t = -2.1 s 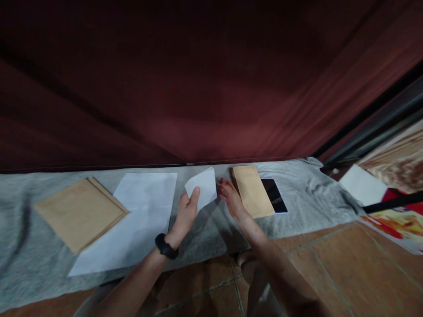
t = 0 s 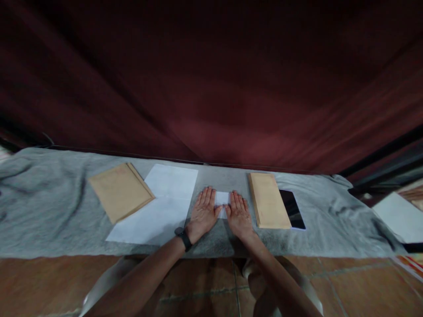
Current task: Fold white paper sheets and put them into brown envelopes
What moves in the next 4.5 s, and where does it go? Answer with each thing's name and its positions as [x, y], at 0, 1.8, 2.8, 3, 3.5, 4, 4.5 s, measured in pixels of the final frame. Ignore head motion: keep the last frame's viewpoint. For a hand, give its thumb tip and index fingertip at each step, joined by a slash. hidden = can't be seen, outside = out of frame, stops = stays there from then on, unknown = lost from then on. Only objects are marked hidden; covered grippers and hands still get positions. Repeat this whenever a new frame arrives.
right hand: [228, 207]/[230, 194] [215, 213]/[222, 196] [219, 211]/[222, 196] [220, 209]/[223, 196] [231, 205]/[236, 193] [234, 199]/[232, 196] [236, 191]/[238, 195]

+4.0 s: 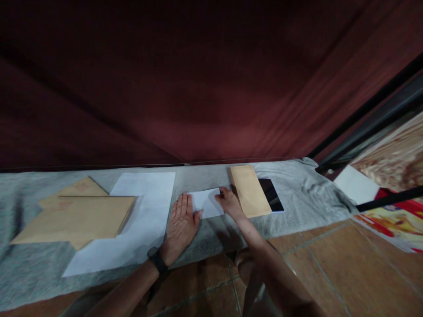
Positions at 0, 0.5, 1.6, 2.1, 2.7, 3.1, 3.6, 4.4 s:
folded white paper: [205, 203] [204, 198] [204, 188] [204, 209] [201, 207] stops
left hand: [199, 213]/[191, 196] [190, 194]/[190, 193] [190, 196]/[192, 194] [177, 214]/[198, 204] [214, 224]/[208, 201] [211, 222]/[208, 202] [206, 222]/[202, 201] [202, 223]/[197, 204]
right hand: [216, 197]/[215, 194] [216, 189]/[219, 192] [217, 192]/[215, 188] [223, 208]/[211, 204] [215, 222]/[209, 207] [203, 208]/[201, 196] [204, 207]/[208, 193] [207, 212]/[209, 200]

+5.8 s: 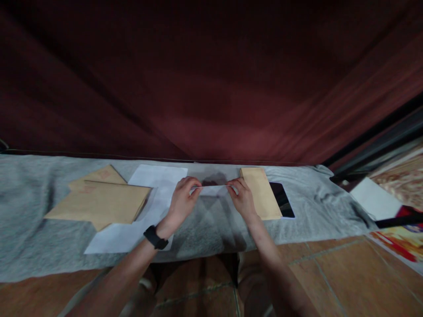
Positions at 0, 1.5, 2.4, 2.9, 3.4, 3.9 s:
folded white paper: [213, 190] [211, 204] [209, 206] stops
brown envelope: [102, 203] [102, 203] [102, 203] [103, 203] [103, 202] [185, 191]
left hand: [198, 188]/[200, 189] [213, 212]/[207, 195] [201, 208]/[196, 190] [116, 231]/[120, 206] [114, 218]/[122, 207] [180, 212]/[193, 197]
right hand: [230, 188]/[224, 187] [216, 210]/[217, 196] [212, 214]/[210, 199] [212, 212]/[210, 201] [205, 212]/[197, 206] [206, 196]/[202, 193]

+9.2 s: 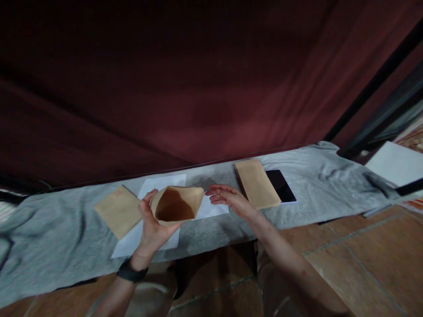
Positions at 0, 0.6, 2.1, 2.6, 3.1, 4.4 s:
brown envelope: hidden [178, 206] [190, 211] [200, 216] [181, 209] [125, 220]
right hand: [217, 191]/[210, 189] [219, 188]/[215, 188] [212, 213]/[205, 208] unknown

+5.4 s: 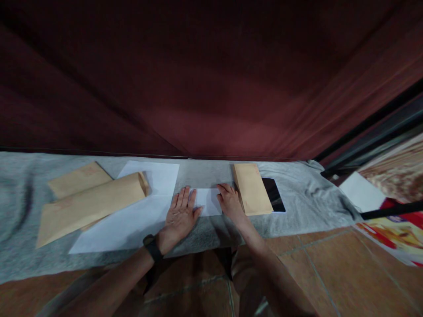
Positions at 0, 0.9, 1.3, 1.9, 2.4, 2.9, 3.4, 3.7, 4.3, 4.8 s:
folded white paper: [205, 202] [203, 184] [202, 205] [201, 202] [203, 203] [201, 207] [204, 198] [209, 189] [199, 197] [204, 192]
left hand: [199, 208]/[196, 191] [184, 192]/[189, 192] [184, 215]/[197, 210] [204, 213]/[202, 196] [200, 210]/[198, 193] [196, 199]/[194, 194] [193, 185]/[194, 190] [199, 195]/[198, 193] [188, 190]/[184, 195] [196, 200]/[195, 204]
right hand: [220, 195]/[216, 185] [222, 188]/[219, 187] [221, 208]/[212, 205] [207, 208]/[207, 193] [208, 207]/[213, 191] [209, 208]/[208, 195] [213, 210]/[202, 192] [216, 189]/[215, 184] [215, 195]/[213, 192] [218, 192]/[219, 190]

